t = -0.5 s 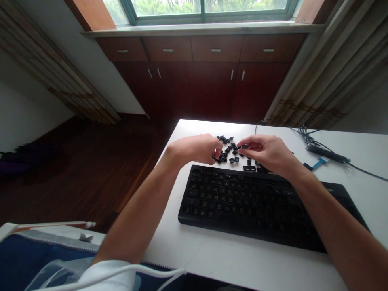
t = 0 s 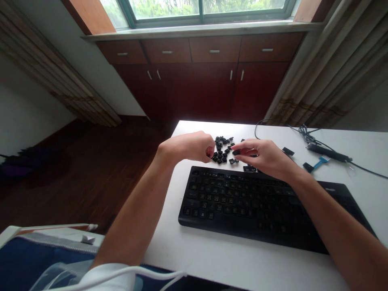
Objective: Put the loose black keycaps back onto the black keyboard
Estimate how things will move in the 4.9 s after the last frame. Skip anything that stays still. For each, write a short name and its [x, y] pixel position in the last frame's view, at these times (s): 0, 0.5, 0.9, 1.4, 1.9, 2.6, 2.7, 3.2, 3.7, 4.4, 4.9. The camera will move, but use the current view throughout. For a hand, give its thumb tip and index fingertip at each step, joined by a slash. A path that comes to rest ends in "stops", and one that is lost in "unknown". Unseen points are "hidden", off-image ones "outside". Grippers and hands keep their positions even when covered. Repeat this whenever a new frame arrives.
small black keycap: [236, 152] [236, 155] [237, 157] [236, 158] [233, 160] [233, 160] [233, 161] [237, 157] [322, 188] hidden hidden
small black keycap: hidden hidden hidden hidden hidden [206, 156] [206, 156] [209, 153] [229, 157] [258, 177] [216, 139]
small black keycap: [209, 154] [207, 153] hidden hidden hidden [199, 154] [199, 154] hidden hidden [195, 146] [195, 146]
left hand: [209, 161]/[209, 159] [210, 165]/[209, 155] [205, 160]/[204, 156] [202, 160]/[200, 156] [204, 163]/[197, 157] [199, 161]/[200, 155] [198, 161]/[200, 155] [211, 160]/[204, 156] [233, 167]/[236, 166] [255, 184]/[275, 177] [223, 143]/[221, 134]
right hand: [237, 158]/[231, 150] [237, 160]/[232, 155] [239, 161]/[232, 158] [237, 163]/[231, 156] [236, 165]/[226, 156] [237, 165]/[228, 160] [237, 165]/[227, 160] [243, 161]/[233, 156] [330, 199]/[320, 185] [355, 239]/[344, 228] [357, 239]/[345, 224]

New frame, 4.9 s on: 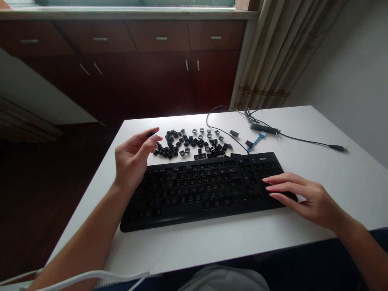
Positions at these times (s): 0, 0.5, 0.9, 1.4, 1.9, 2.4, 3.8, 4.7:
small black keycap: [152, 135] [163, 140] [194, 170] [196, 167] [201, 173] [196, 168] [178, 151] [196, 177]
left hand: [158, 138]/[157, 129] [170, 146]/[167, 135] [196, 174]/[199, 166] [197, 175]/[204, 165] [202, 180]/[207, 171] [197, 176]/[202, 165] [182, 157]/[179, 148] [199, 182]/[196, 176]
right hand: [278, 195]/[268, 186] [253, 157]/[250, 163] [252, 162]/[259, 176] [271, 196]/[264, 185] [273, 195]/[264, 185] [271, 194]/[268, 190] [250, 160]/[251, 162] [198, 181]/[198, 179]

